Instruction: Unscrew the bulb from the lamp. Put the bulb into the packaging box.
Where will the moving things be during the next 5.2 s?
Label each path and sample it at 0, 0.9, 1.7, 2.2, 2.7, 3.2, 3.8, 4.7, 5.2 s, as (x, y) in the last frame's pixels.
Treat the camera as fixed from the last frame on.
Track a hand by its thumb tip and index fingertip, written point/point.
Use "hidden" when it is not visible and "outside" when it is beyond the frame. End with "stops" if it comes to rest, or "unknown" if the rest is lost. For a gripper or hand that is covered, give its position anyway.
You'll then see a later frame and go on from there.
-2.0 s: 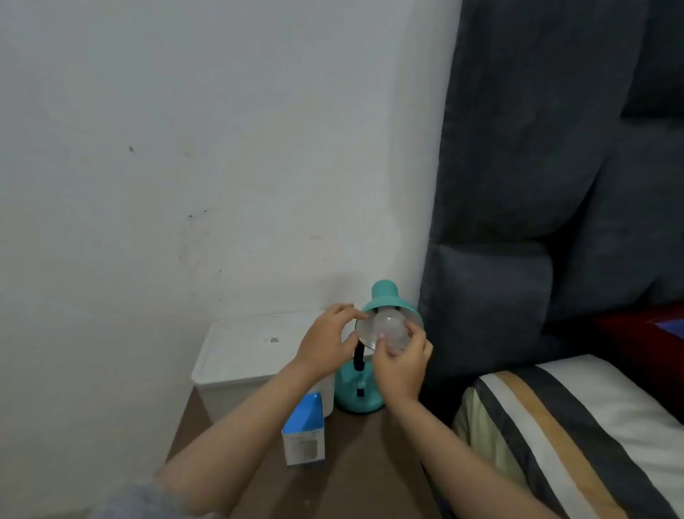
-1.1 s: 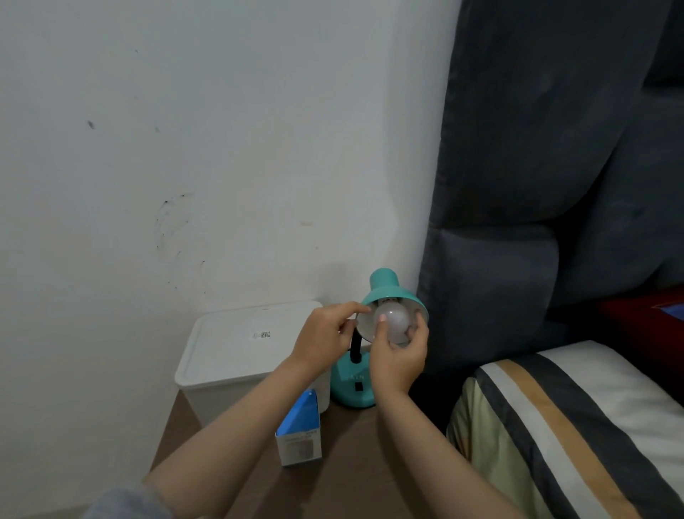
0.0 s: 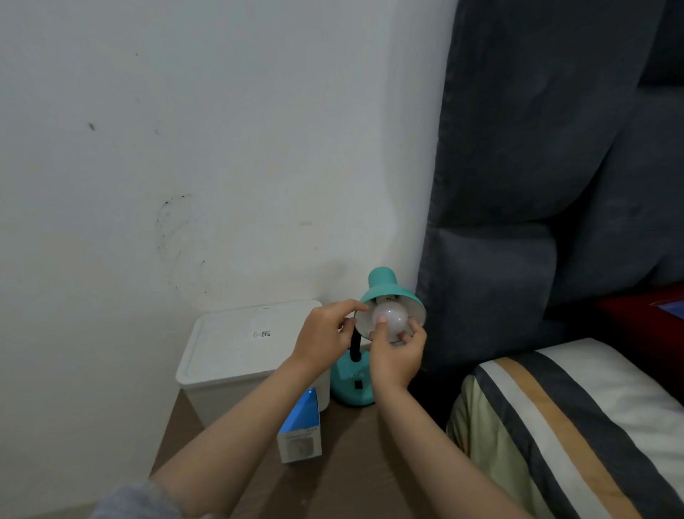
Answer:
white light bulb: (390, 318) (388, 317) (389, 320) (389, 321) (388, 322) (389, 321) (383, 320) (382, 398) (352, 445)
left hand: (350, 320)/(365, 308) (347, 320)/(363, 308) (348, 323)/(364, 310) (347, 321)/(362, 310) (347, 322)/(362, 310) (346, 322)/(362, 311) (346, 322)/(363, 311) (309, 400)/(307, 384) (296, 425)/(290, 414)
right hand: (381, 317)/(408, 316) (372, 321)/(400, 308) (383, 315)/(412, 309) (377, 325)/(396, 318) (370, 322)/(395, 306) (376, 323)/(395, 308) (378, 315)/(400, 321) (374, 403)/(400, 396) (341, 443)/(364, 429)

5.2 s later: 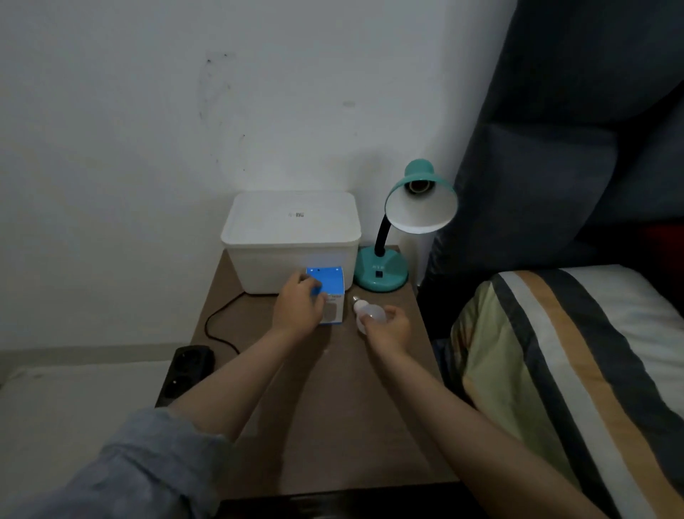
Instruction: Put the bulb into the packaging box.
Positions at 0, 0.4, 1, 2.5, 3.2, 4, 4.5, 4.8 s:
white light bulb: hidden hidden hidden hidden hidden (322, 286) (321, 285) (333, 275)
left hand: (324, 291)/(318, 284) (323, 291)/(318, 281) (323, 291)/(313, 276) (324, 298)/(307, 279) (323, 294)/(304, 278) (324, 298)/(308, 259) stops
right hand: (361, 312)/(381, 306) (359, 307)/(379, 300) (337, 294)/(340, 281) (331, 293)/(337, 282) (339, 276)/(345, 264) (324, 286)/(331, 270) (319, 296)/(328, 274) (327, 280)/(336, 256)

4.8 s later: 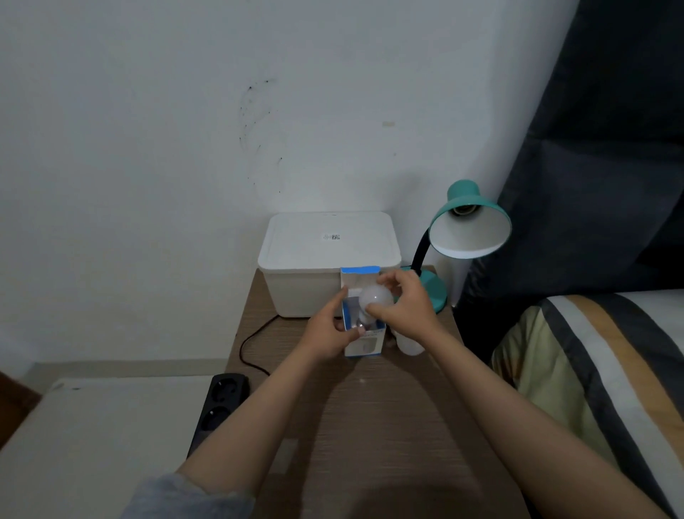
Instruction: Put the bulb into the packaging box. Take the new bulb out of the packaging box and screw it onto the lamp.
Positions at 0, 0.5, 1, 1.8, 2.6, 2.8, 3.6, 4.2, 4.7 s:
white light bulb: (375, 302) (412, 330) hidden hidden (513, 261) (493, 252) (473, 229) stops
left hand: (364, 328)/(344, 284) (363, 323)/(350, 304) (363, 323)/(349, 300) (362, 319)/(352, 306) (425, 248)/(421, 230) (434, 234)/(441, 218) (428, 229)/(448, 214) (430, 230)/(448, 219) (429, 232)/(447, 221)
right hand: (368, 307)/(377, 281) (382, 282)/(388, 284) (372, 309)/(375, 300) (384, 309)/(382, 302) (494, 255)/(513, 239) (471, 264)/(496, 232) (456, 244)/(472, 223) (459, 232)/(493, 226) (457, 234)/(490, 227)

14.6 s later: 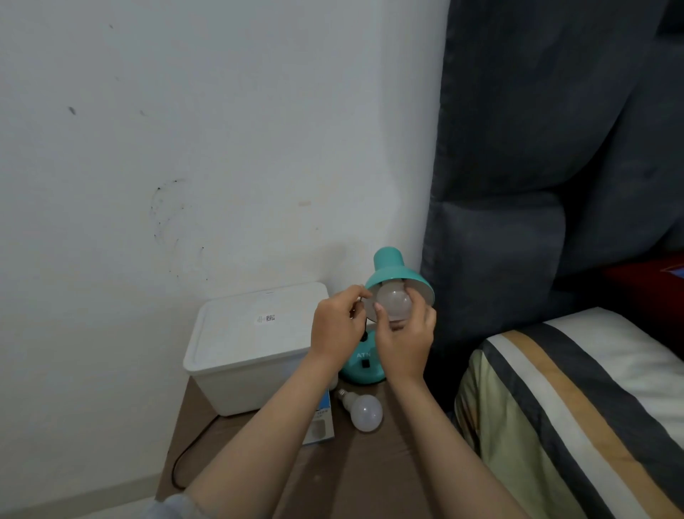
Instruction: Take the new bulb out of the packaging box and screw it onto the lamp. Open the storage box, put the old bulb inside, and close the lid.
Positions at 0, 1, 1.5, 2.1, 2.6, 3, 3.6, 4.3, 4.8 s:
white storage box lid: (260, 324) (258, 324) (257, 324) (257, 323) (259, 323) (255, 324) (253, 320) (245, 321) outside
left hand: (359, 303)/(370, 296) (244, 362)/(199, 336) (240, 363)/(207, 337) (240, 370)/(194, 323) (240, 368)/(192, 325) (231, 371)/(187, 341) (227, 357)/(196, 335) (212, 377)/(164, 342) outside
right hand: (377, 306)/(405, 290) (281, 357)/(319, 303) (280, 357)/(310, 329) (279, 354)/(318, 316) (283, 354)/(330, 329) (296, 354)/(311, 322) (292, 344)/(306, 318) (300, 359)/(318, 319) outside

